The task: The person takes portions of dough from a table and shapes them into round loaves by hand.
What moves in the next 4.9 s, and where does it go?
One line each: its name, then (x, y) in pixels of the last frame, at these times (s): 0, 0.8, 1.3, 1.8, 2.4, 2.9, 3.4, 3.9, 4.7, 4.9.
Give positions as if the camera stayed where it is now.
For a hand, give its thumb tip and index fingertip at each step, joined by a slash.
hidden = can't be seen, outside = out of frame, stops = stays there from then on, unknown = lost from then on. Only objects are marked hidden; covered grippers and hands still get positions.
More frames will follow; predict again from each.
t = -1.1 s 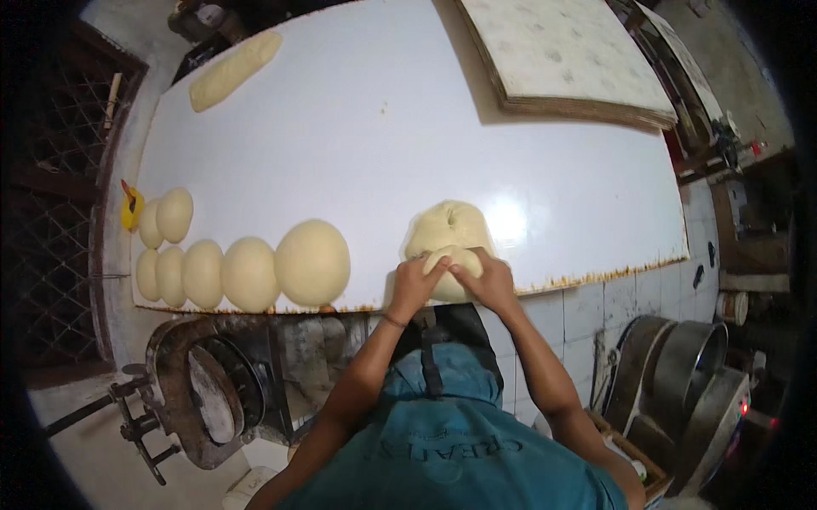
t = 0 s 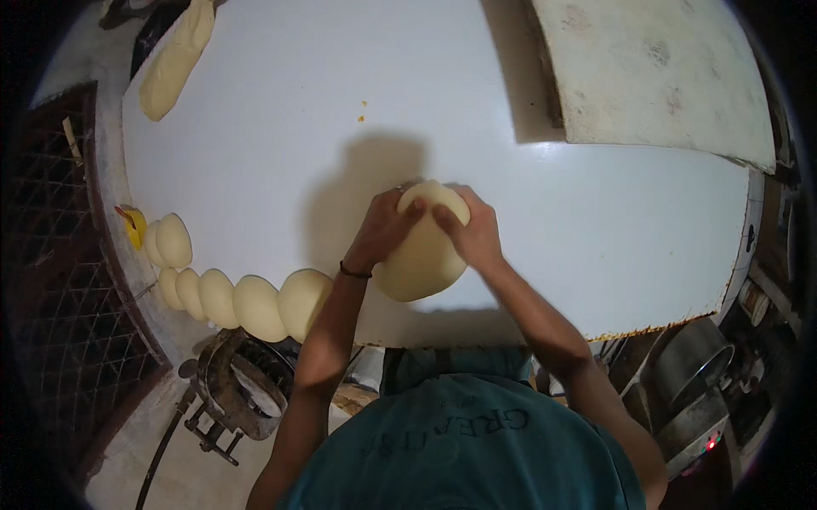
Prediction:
large pale dough ball: (423, 244) (448, 325) (441, 230) (423, 233) (449, 249) (447, 266) (438, 228) (476, 297) (438, 251) (440, 248)
left hand: (431, 204)/(433, 200) (437, 365)/(425, 340) (358, 196)/(355, 177) (379, 247)/(387, 215) (444, 198)/(441, 206) (343, 244)/(371, 209) (360, 238)/(360, 220) (464, 247)/(464, 241) (391, 275)/(392, 248) (358, 223)/(390, 196)
right hand: (437, 212)/(441, 202) (442, 366)/(481, 337) (534, 223)/(550, 198) (460, 156)/(421, 105) (447, 215)/(452, 209) (520, 209)/(491, 190) (425, 140)/(420, 137) (463, 261)/(465, 250) (439, 165)/(426, 150) (425, 184)/(411, 198)

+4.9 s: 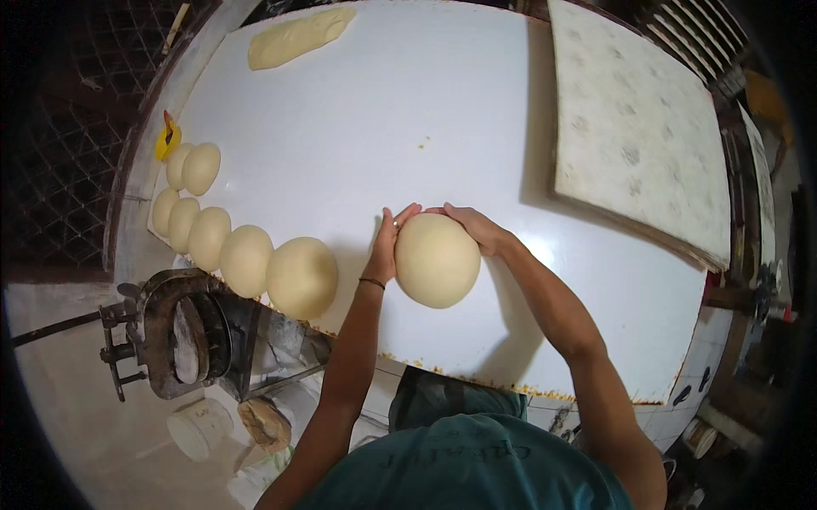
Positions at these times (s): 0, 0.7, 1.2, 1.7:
large pale dough ball: (437, 260) (445, 292) (203, 119) (209, 184)
left hand: (383, 216)/(411, 212) (386, 282)/(405, 259) (40, 325)/(25, 271) (123, 402)/(116, 393)
right hand: (445, 207)/(427, 219) (496, 254)/(471, 243) (297, 89)/(276, 61) (244, 162)/(256, 136)

